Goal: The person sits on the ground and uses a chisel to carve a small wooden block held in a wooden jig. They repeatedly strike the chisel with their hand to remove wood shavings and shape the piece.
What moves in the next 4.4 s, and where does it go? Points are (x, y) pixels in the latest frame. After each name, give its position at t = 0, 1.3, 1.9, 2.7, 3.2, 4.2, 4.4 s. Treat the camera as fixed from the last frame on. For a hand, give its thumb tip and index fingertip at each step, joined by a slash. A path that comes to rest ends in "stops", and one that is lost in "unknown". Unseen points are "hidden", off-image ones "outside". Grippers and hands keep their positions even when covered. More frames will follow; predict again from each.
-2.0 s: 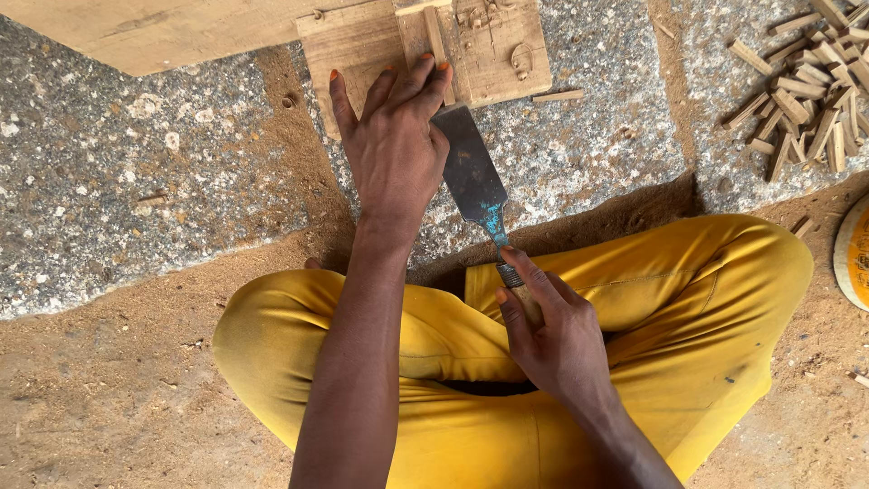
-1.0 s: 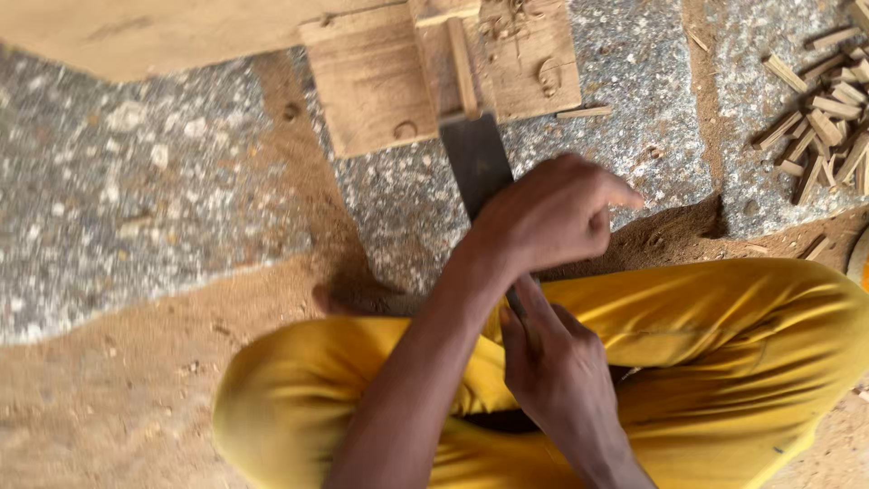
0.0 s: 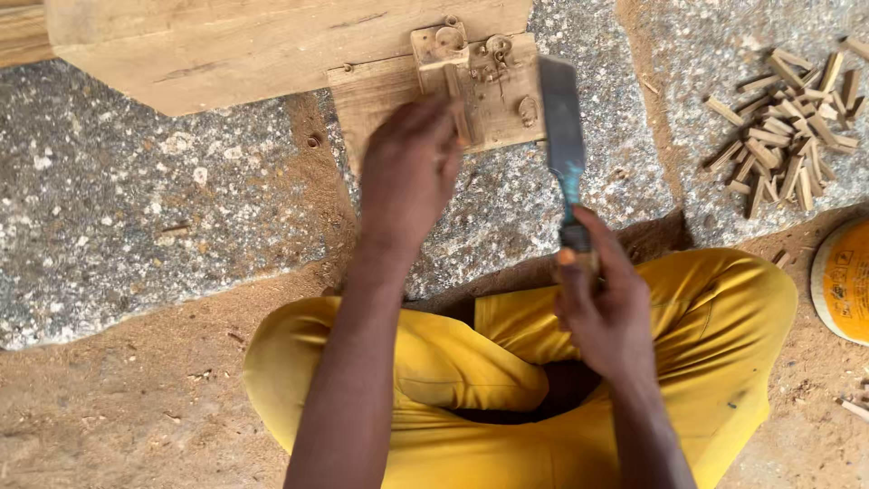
wide chisel with blue neck: (569, 171) (571, 222) (567, 223) (530, 234) (511, 236) (479, 174) (474, 167)
small wooden stick: (456, 101) (441, 90) (446, 94) (455, 92) (454, 92) hidden hidden
left hand: (459, 140)/(463, 106) (427, 126)/(420, 112) (464, 144)/(442, 114) (435, 146)/(454, 109) (421, 156)/(453, 108) (478, 169)/(472, 149) (473, 160)/(471, 134)
right hand: (563, 265)/(564, 219) (571, 296)/(579, 259) (565, 297)/(575, 261) (535, 308)/(547, 265) (520, 315)/(528, 268) (489, 258)/(489, 217) (478, 246)/(480, 203)

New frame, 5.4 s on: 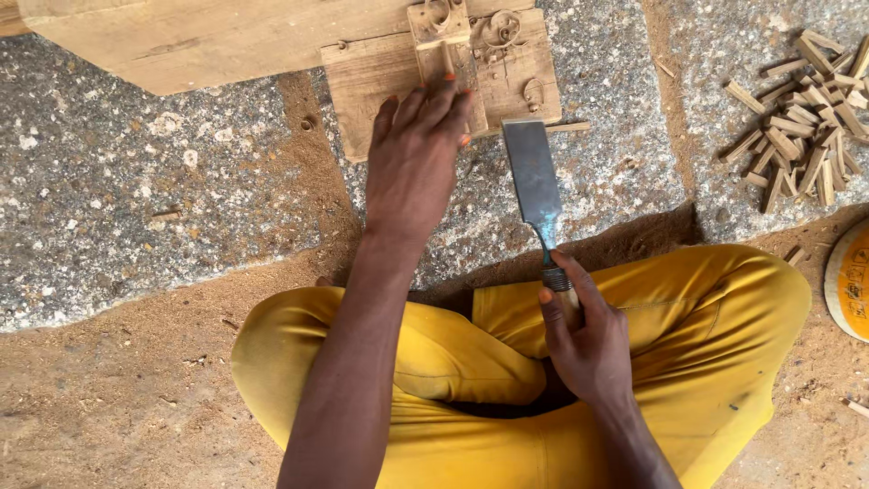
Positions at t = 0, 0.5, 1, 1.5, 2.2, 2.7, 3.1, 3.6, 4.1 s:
wide chisel with blue neck: (543, 221) (536, 218) (535, 219) (527, 226) (502, 229) (502, 227) (501, 232) (489, 210) (467, 142)
left hand: (438, 131)/(461, 94) (444, 139)/(455, 95) (453, 129)/(458, 102) (429, 137)/(463, 100) (436, 137)/(457, 101) (438, 136)/(457, 99) (436, 138)/(458, 101) (490, 191)/(490, 167) (469, 154)/(472, 104)
right hand: (544, 292)/(558, 255) (542, 292)/(551, 254) (539, 293)/(549, 255) (530, 302)/(545, 258) (510, 311)/(522, 264) (509, 310)/(520, 262) (508, 309)/(520, 257) (493, 288)/(504, 240) (472, 228)/(481, 174)

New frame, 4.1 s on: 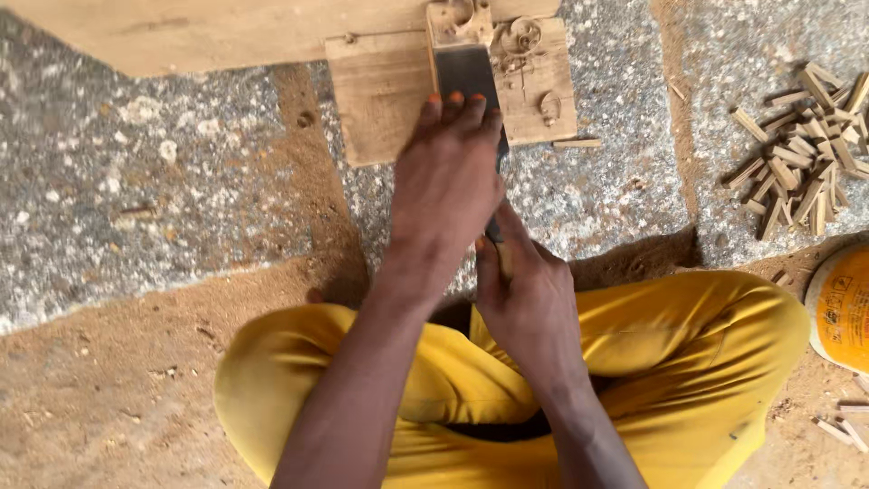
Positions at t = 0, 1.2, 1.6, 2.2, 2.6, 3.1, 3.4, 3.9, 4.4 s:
wide chisel with blue neck: (483, 156) (523, 252) (521, 244) (534, 240) (508, 242) (493, 175) (480, 155) (589, 180) (538, 182)
small wooden stick: hidden (467, 81) (468, 79) (463, 77) (460, 95) (453, 88) (449, 84) (443, 77) (456, 74)
left hand: (482, 167)/(489, 114) (443, 145)/(462, 99) (450, 141)/(463, 92) (447, 133)/(461, 94) (560, 206)/(624, 185) (574, 155)/(604, 153) (556, 125)/(596, 123) (473, 146)/(476, 119) (441, 137)/(457, 110)
right hand: (488, 250)/(499, 193) (529, 339)/(542, 286) (529, 334)/(540, 281) (549, 316)/(554, 269) (518, 315)/(528, 272) (495, 250)/(501, 203) (481, 232)/(485, 185) (595, 255)/(595, 205) (532, 266)/(547, 217)

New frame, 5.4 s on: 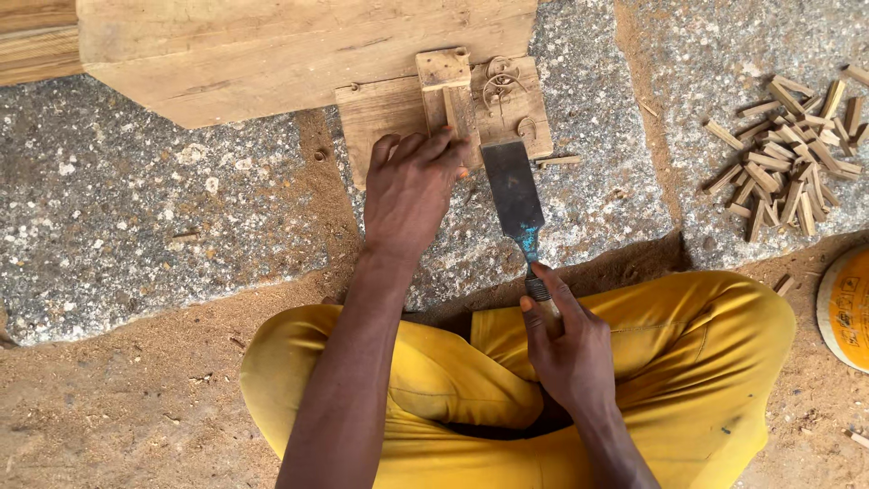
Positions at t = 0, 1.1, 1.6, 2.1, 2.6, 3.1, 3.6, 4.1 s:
wide chisel with blue neck: (524, 234) (525, 244) (507, 257) (502, 254) (507, 248) (498, 248) (469, 178) (544, 202)
left hand: (446, 164)/(461, 144) (443, 169)/(459, 151) (438, 174)/(459, 143) (445, 172)/(457, 137) (446, 158)/(457, 134) (487, 215)/(487, 193) (458, 155)/(462, 124) (436, 141)/(460, 107)
right hand: (524, 306)/(535, 269) (527, 328)/(542, 273) (516, 342)/(528, 290) (510, 336)/(521, 287) (519, 317)/(524, 269) (506, 321)/(518, 279) (469, 242)/(479, 193) (540, 287)/(551, 244)

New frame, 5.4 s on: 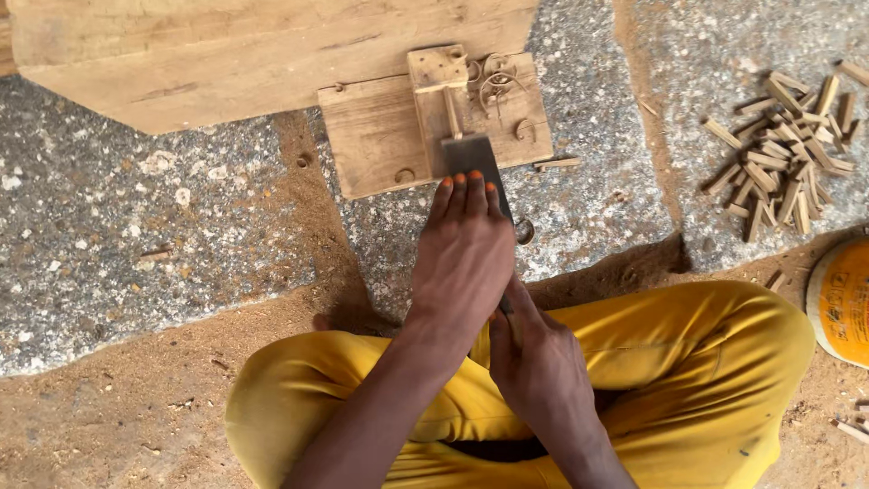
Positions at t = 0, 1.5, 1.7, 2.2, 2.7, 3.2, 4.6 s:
wide chisel with blue neck: (492, 238) (534, 265) (527, 270) (500, 248) (474, 213) (494, 192) (489, 247)
left hand: (487, 222)/(485, 187) (453, 177)/(462, 128) (427, 180)/(459, 124) (418, 189)/(459, 121) (462, 207)/(467, 150) (420, 183)/(432, 120) (491, 216)/(494, 182)
right hand: (496, 318)/(510, 269) (537, 341)/(548, 293) (533, 351)/(543, 298) (502, 326)/(515, 273) (480, 293)/(492, 236) (490, 274)/(500, 220) (492, 319)/(509, 269)

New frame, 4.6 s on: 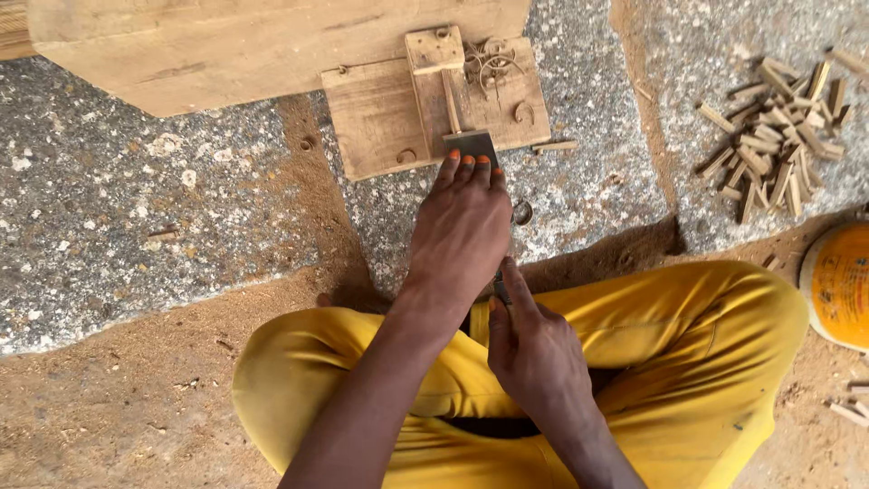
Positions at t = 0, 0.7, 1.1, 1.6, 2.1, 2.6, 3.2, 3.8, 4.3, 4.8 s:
wide chisel with blue neck: (489, 231) (467, 164) (536, 206) (520, 224) (520, 221) (527, 233) (482, 197) (464, 164) (527, 208) (516, 224)
small wooden stick: (452, 103) (443, 101) (437, 99) (447, 101) (448, 106) (448, 111) hidden hidden (445, 105) (388, 86)
left hand: (491, 201)/(493, 167) (462, 165)/(468, 97) (436, 159)/(457, 122) (443, 157)/(462, 131) (435, 151)/(449, 138) (424, 169)/(453, 126) (431, 161)/(456, 99) (456, 167)/(463, 126) (436, 146)/(460, 132) (383, 84)/(379, 52)
right hand: (493, 302)/(509, 252) (465, 235)/(479, 178) (534, 284)/(546, 247) (517, 291)/(528, 250) (516, 291)/(527, 251) (530, 314)/(538, 270) (488, 275)/(495, 223) (466, 241)/(478, 192) (529, 280)/(539, 241) (517, 296)/(530, 256)

